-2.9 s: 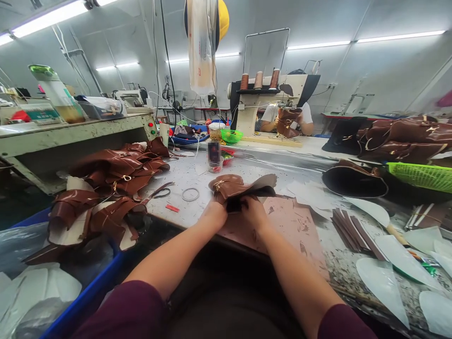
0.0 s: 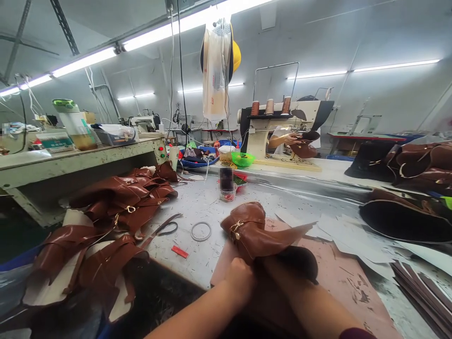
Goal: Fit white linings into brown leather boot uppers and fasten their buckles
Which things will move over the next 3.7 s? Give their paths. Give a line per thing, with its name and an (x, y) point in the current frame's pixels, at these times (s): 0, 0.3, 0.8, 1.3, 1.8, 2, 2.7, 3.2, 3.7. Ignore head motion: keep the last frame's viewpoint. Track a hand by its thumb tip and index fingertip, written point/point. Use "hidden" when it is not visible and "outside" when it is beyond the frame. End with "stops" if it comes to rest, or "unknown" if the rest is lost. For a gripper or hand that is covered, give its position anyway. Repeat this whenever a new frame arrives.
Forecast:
brown leather boot upper with gold buckle: hidden hidden (262, 245) (284, 235) (319, 266) (313, 263) (282, 250) (292, 257) (291, 257)

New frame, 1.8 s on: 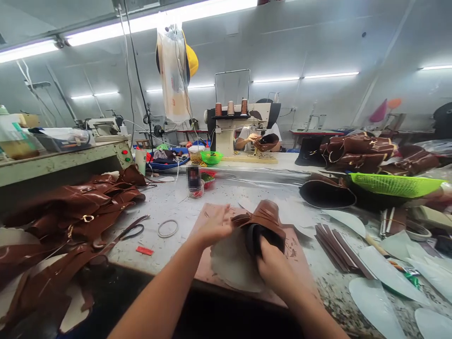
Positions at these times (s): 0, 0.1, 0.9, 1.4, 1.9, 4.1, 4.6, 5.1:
brown leather boot upper with gold buckle: (257, 240) (255, 239) (235, 235) (242, 239) (242, 239) (246, 236) (244, 238) (249, 240)
left hand: (233, 228)/(235, 204) (231, 239)/(236, 222) (216, 260)/(216, 254) (227, 271)/(228, 274) (228, 280)/(232, 272) (236, 281)/(236, 276) (236, 264)/(243, 254) (240, 313)/(247, 271)
right hand: (258, 254)/(249, 233) (255, 250)/(246, 231) (247, 283)/(239, 279) (249, 275)/(244, 276) unknown

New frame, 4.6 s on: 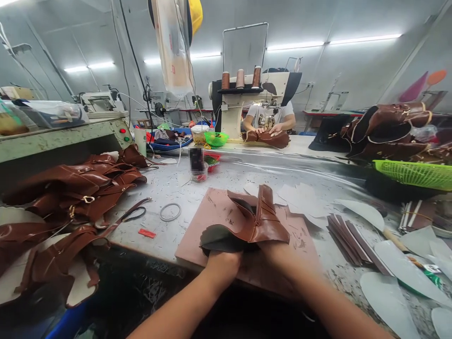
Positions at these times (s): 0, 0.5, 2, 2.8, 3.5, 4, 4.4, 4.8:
brown leather boot upper with gold buckle: (249, 224) (254, 227) (247, 230) (284, 237) (272, 224) (271, 228) (270, 224) (270, 229)
left hand: (239, 251)/(247, 240) (242, 297)/(250, 258) (241, 282)/(237, 244) (281, 295)/(279, 267) (267, 308)/(263, 260) (251, 237)/(247, 224) (246, 240)/(248, 239) (259, 251)/(262, 248)

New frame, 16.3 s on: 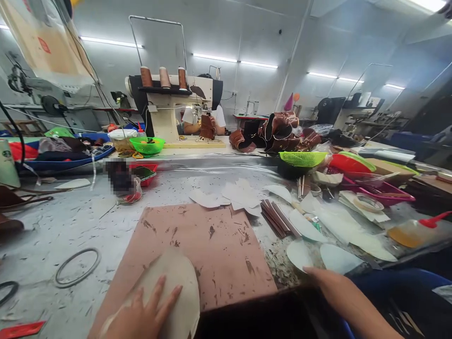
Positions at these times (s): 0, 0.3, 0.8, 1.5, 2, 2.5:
brown leather boot upper with cream lining: hidden (163, 333) outside outside outside outside
white half-moon lining piece: (300, 256) (238, 263) (163, 295) (167, 290) (144, 303) (156, 295)
right hand: (315, 283)/(300, 271) (251, 265)/(244, 247) (190, 287)/(177, 281) (183, 282)/(173, 288) (141, 334)/(127, 316) outside

